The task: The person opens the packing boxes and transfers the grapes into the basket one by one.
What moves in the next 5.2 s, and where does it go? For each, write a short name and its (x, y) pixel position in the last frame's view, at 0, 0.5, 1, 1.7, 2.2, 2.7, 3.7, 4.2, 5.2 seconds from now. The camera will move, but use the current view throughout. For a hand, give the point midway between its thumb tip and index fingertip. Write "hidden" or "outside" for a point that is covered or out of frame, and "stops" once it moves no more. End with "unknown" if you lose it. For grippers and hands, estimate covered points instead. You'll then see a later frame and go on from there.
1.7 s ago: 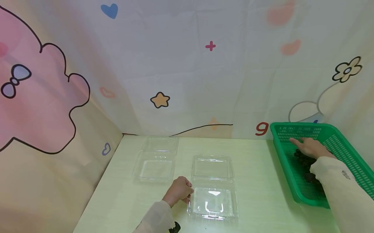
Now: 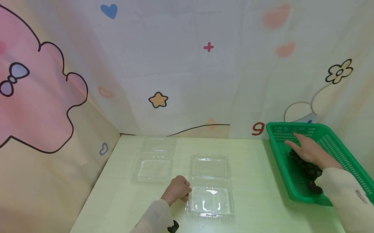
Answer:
clear plastic clamshell box: (210, 186) (210, 187) (210, 187) (209, 185) (209, 183) (209, 177) (209, 169) (210, 165) (210, 163)
left hand: (192, 185) (192, 185) (192, 185) (192, 183) (192, 180) (192, 175) (194, 164) (194, 161) (193, 156)
right hand: (285, 136) (286, 140) (283, 146) (278, 158) (275, 161) (268, 167) (259, 173) (258, 176) (256, 175)

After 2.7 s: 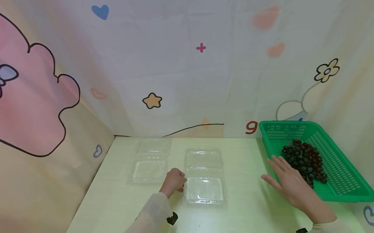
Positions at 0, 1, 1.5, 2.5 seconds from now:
clear plastic clamshell box: (205, 177) (205, 168) (205, 164) (205, 162)
left hand: (188, 175) (189, 164) (189, 161) (188, 156)
right hand: (261, 164) (252, 171) (251, 174) (250, 173)

